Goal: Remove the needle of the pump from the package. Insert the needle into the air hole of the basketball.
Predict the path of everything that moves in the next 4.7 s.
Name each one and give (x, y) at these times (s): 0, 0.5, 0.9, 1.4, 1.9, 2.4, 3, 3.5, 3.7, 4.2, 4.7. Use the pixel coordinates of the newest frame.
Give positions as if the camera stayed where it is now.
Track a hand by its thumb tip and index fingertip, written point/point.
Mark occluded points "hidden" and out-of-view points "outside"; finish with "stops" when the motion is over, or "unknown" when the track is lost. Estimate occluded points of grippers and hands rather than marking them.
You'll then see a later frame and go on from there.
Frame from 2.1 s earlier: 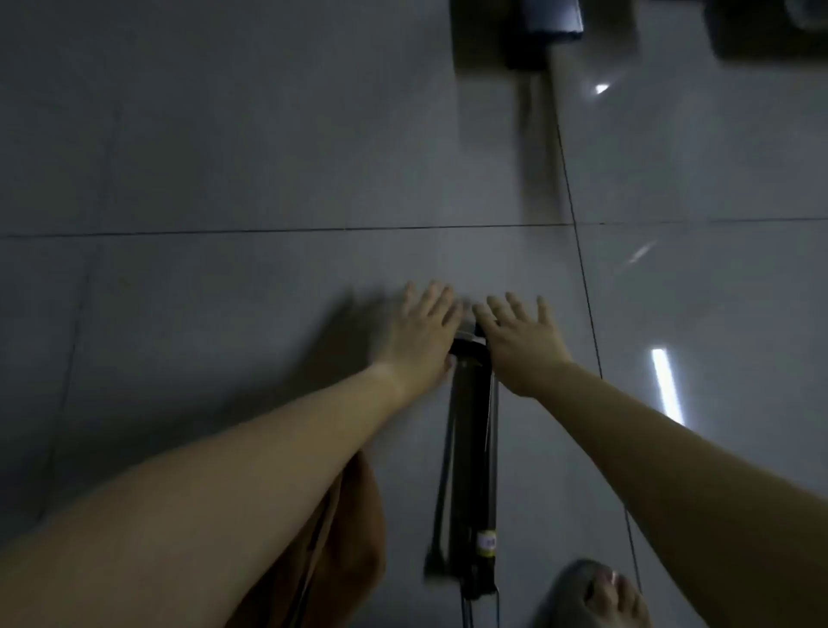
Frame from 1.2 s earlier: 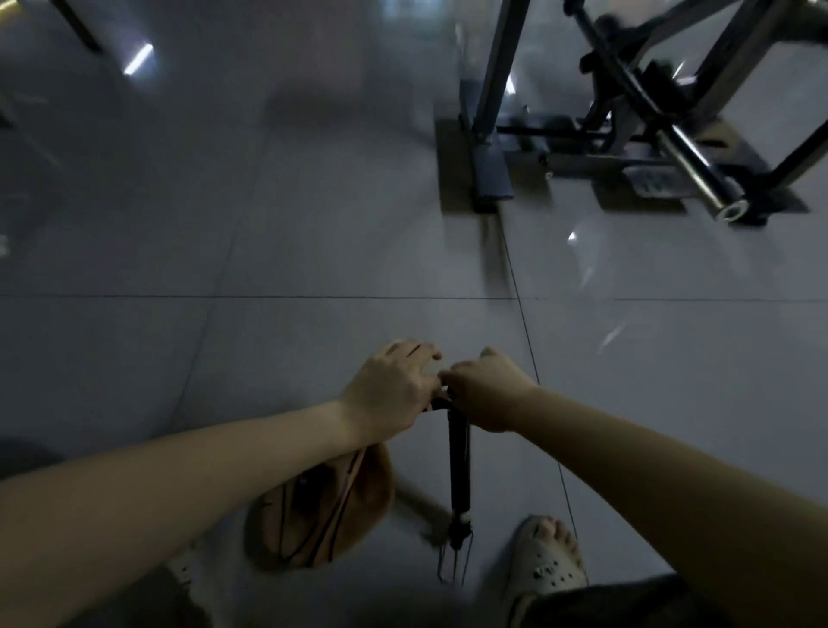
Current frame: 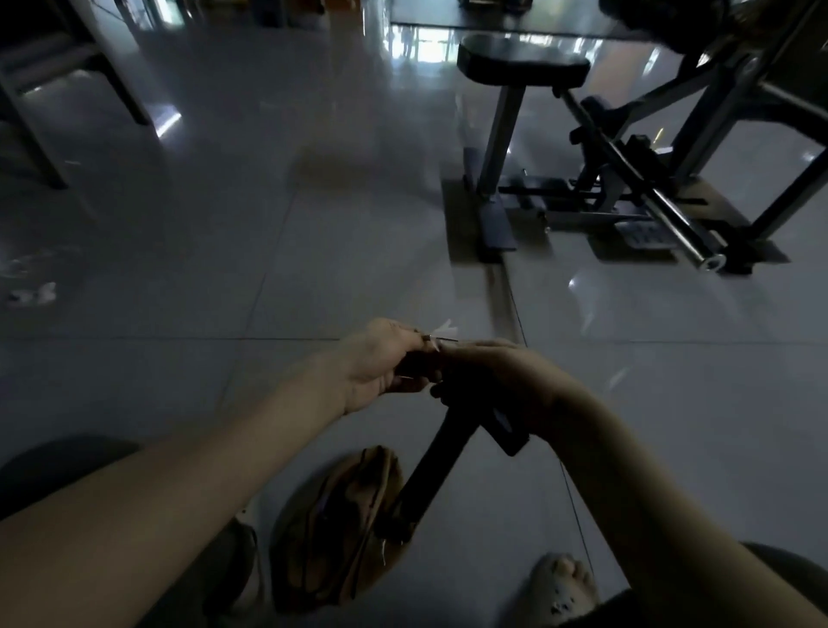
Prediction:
black hand pump with hose: (442, 443) (441, 421) (452, 413) (452, 400) (452, 402) (456, 393) (481, 386) (463, 398) (463, 418) (466, 472) (451, 520)
thin metal inflation needle: hidden (464, 328) (470, 326) (474, 316) (479, 315) (477, 317) (452, 306) (435, 299) (429, 296) (371, 349) (381, 452)
left hand: (434, 347)/(448, 354) (447, 327)/(455, 326) (461, 328)/(468, 322) (462, 321)/(461, 329) (466, 329)/(473, 337) (464, 330)/(469, 338) (476, 348)/(476, 367) (440, 294)/(439, 311) (424, 310)/(434, 321) (367, 354)/(369, 366) (379, 462)/(383, 471)
right hand: (443, 346)/(426, 361) (461, 342)/(440, 345) (468, 334)/(447, 335) (485, 315)/(469, 349) (485, 308)/(481, 347) (494, 315)/(484, 333) (505, 303)/(485, 326) (475, 360)/(493, 325) (452, 440)/(457, 410) (448, 446)/(467, 450) (429, 480)/(445, 491)

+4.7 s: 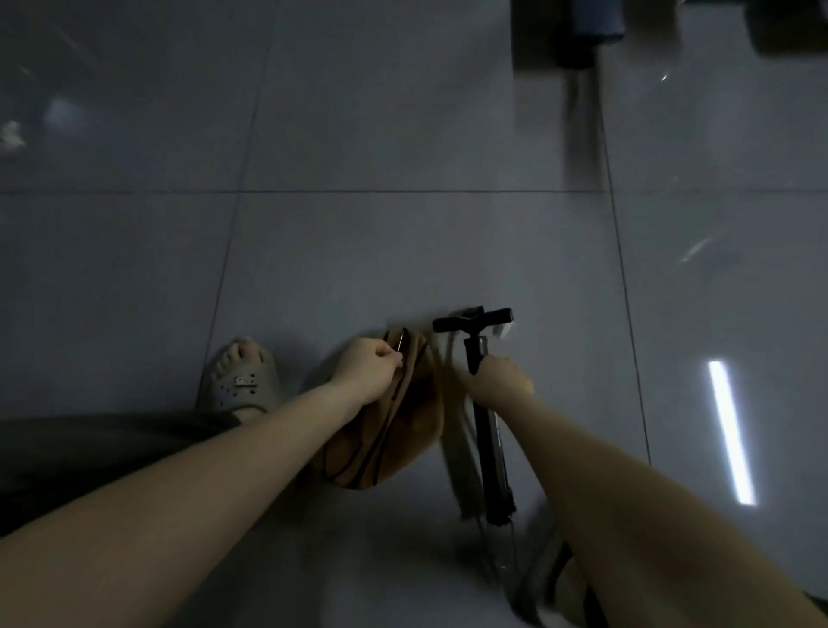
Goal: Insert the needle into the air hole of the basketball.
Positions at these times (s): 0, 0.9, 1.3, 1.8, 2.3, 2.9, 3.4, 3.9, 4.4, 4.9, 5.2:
deflated orange basketball: (384, 412) (367, 408) (368, 406) (349, 429) (378, 396) (398, 412) (357, 530) (359, 530) (362, 525) (356, 500) (361, 495)
thin metal inflation needle: (400, 343) (417, 364) (426, 374) hidden hidden hidden (484, 398) (451, 414) (449, 415) hidden hidden
left hand: (398, 355)/(402, 366) (402, 426)/(381, 395) (370, 393)/(371, 402) (377, 394)/(360, 385) (414, 298)/(391, 265) (440, 304)/(453, 299) (434, 458)/(447, 423) (420, 440)/(445, 417) (422, 442)/(445, 423) (422, 412)/(429, 417) (417, 409)/(415, 432)
right hand: (461, 372)/(480, 384) (427, 375)/(425, 391) (439, 375)/(439, 390) (425, 355)/(429, 339) (516, 257)/(476, 244) (516, 271)/(484, 246) (522, 367)/(502, 385) (489, 380)/(464, 401) (468, 385)/(452, 400) (449, 370)/(489, 420) (457, 372)/(476, 420)

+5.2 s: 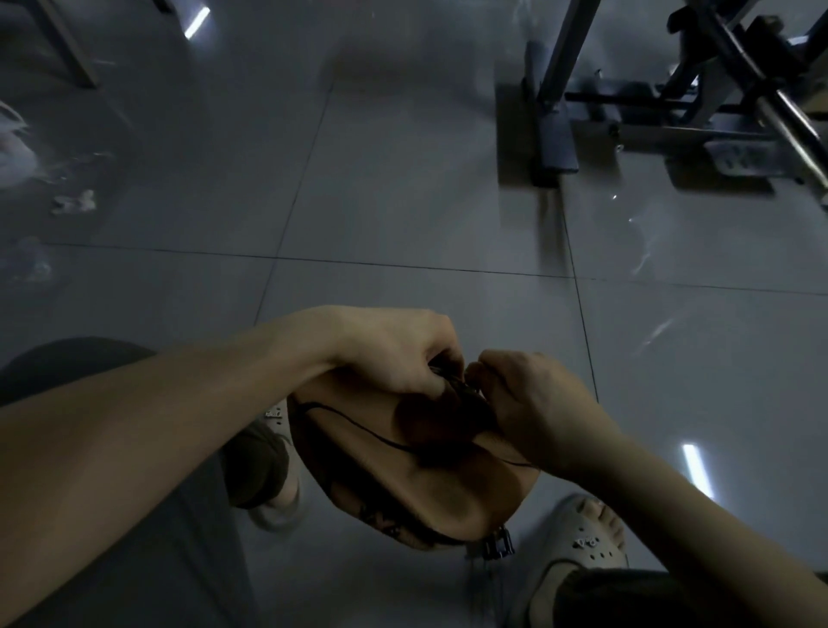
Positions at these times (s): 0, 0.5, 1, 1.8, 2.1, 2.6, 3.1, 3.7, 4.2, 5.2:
deflated orange basketball: (411, 443) (395, 456) (408, 453) (457, 402) (465, 392) (438, 348) (413, 386) (369, 457) (357, 427) (364, 388)
thin metal inflation needle: hidden hidden hidden (479, 328) (489, 317) (498, 306) (460, 335) (446, 400) (434, 418) hidden
left hand: (448, 390)/(449, 400) (431, 394)/(423, 396) (440, 384)/(428, 385) (474, 358)/(488, 312) (490, 341)/(476, 337) (487, 315)/(469, 310) (459, 360)/(442, 349) (442, 431)/(427, 409) (431, 426)/(410, 406) (413, 400)/(405, 404)
right hand: (473, 368)/(484, 399) (463, 391)/(461, 403) (455, 367)/(462, 393) (487, 353)/(487, 369) (497, 342)/(497, 365) (493, 339)/(475, 339) (489, 339)/(462, 359) (461, 397)/(461, 414) (444, 416)/(457, 442) (426, 429)/(424, 438)

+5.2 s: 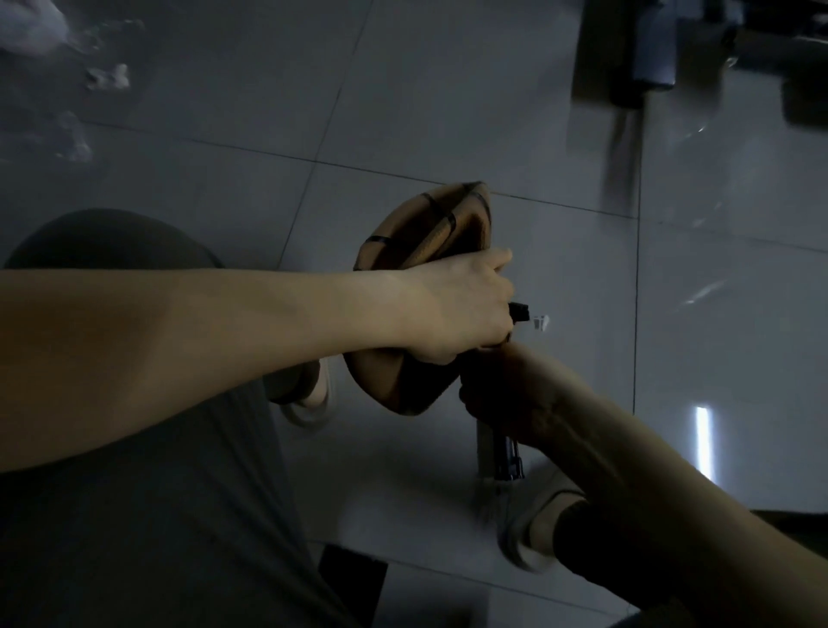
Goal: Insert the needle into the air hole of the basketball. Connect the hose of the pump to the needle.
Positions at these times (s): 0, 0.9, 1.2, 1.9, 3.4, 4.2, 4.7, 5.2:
black hand pump with hose: (502, 447) (502, 447) (502, 447) (500, 380) (572, 345) (570, 363) (508, 372) (507, 387)
deflated orange basketball: (420, 300) (439, 342) (431, 354) (435, 363) (395, 354) stops
thin metal inflation needle: hidden hidden (459, 328) (438, 341) hidden hidden hidden hidden
left hand: (460, 322)/(451, 325) (482, 330)/(471, 313) (463, 345)/(446, 333) (442, 356)/(423, 349) (549, 331)/(551, 334) (505, 307)/(508, 330) (468, 332)/(470, 348) (472, 348)/(472, 358)
right hand: (469, 353)/(468, 362) (506, 301)/(506, 319) (530, 312)/(540, 275) (495, 359)/(507, 346) (581, 334)/(574, 324) (555, 338)/(563, 314) (506, 342)/(528, 334) (474, 336)/(464, 334)

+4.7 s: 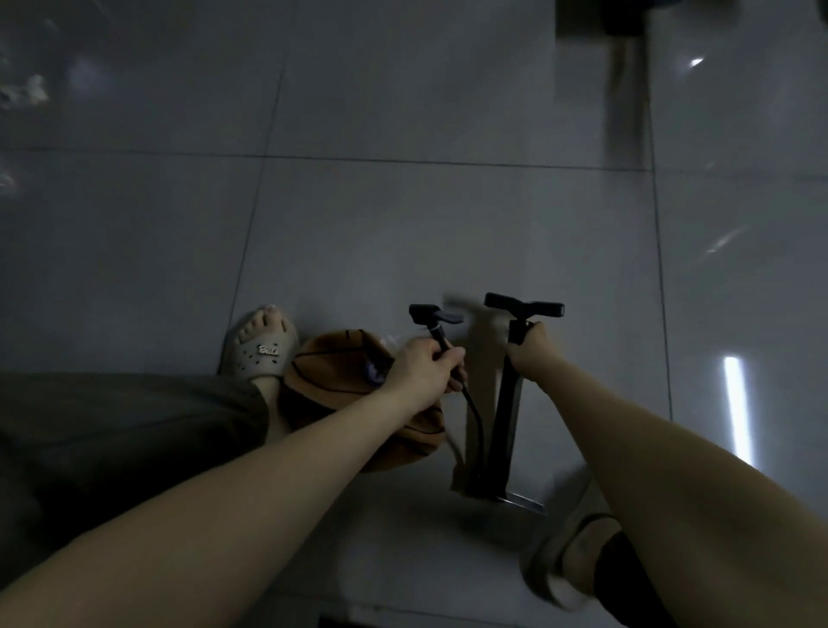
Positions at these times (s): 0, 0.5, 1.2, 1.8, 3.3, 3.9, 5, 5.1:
black hand pump with hose: (508, 399) (508, 424) (491, 441) (491, 436) (493, 445) stops
deflated orange basketball: (360, 395) (360, 395) (356, 414) (393, 409) (397, 424) stops
thin metal inflation needle: hidden hidden hidden (397, 349) (428, 378) hidden hidden hidden
left hand: (456, 348)/(461, 367) (464, 365)/(467, 376) (357, 430)/(358, 405) (401, 359)/(394, 368) (422, 381)/(409, 386) (422, 390)/(408, 393) (420, 384)/(441, 347) (421, 384)/(443, 349)
right hand: (507, 345)/(533, 331) (464, 354)/(452, 351) (430, 369)/(432, 397) (454, 348)/(455, 380) (457, 356)/(462, 386) (449, 367)/(456, 399) (459, 390)/(465, 332) (458, 386)/(461, 316)

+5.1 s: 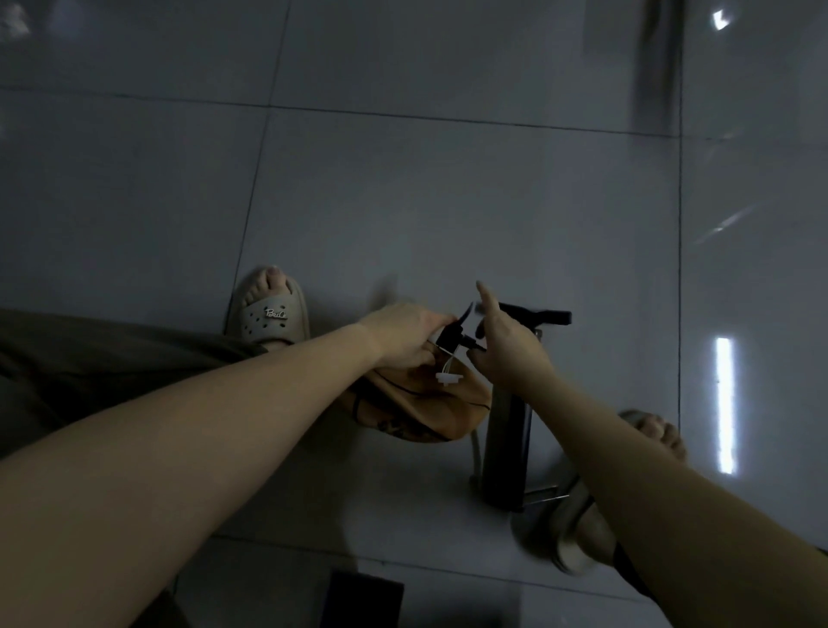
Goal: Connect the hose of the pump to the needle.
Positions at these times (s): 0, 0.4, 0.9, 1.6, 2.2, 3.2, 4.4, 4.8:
black hand pump with hose: (515, 412) (513, 416) (513, 413) (513, 414) (513, 414) (512, 414) (581, 343) (571, 395)
deflated orange basketball: (417, 391) (416, 393) (415, 395) (415, 395) (415, 395) (414, 392) (403, 292) (389, 299)
left hand: (436, 348)/(459, 314) (435, 352)/(458, 319) (437, 352)/(456, 313) (437, 355)/(453, 325) (436, 355)/(454, 322) (430, 354)/(444, 320) (432, 276)/(423, 224) (591, 369)/(595, 353)
right hand: (472, 352)/(479, 281) (461, 352)/(472, 303) (455, 350)/(463, 307) (454, 352)/(460, 322) (456, 351)/(465, 332) (453, 345)/(469, 339) (564, 326)/(585, 329) (568, 394)/(579, 381)

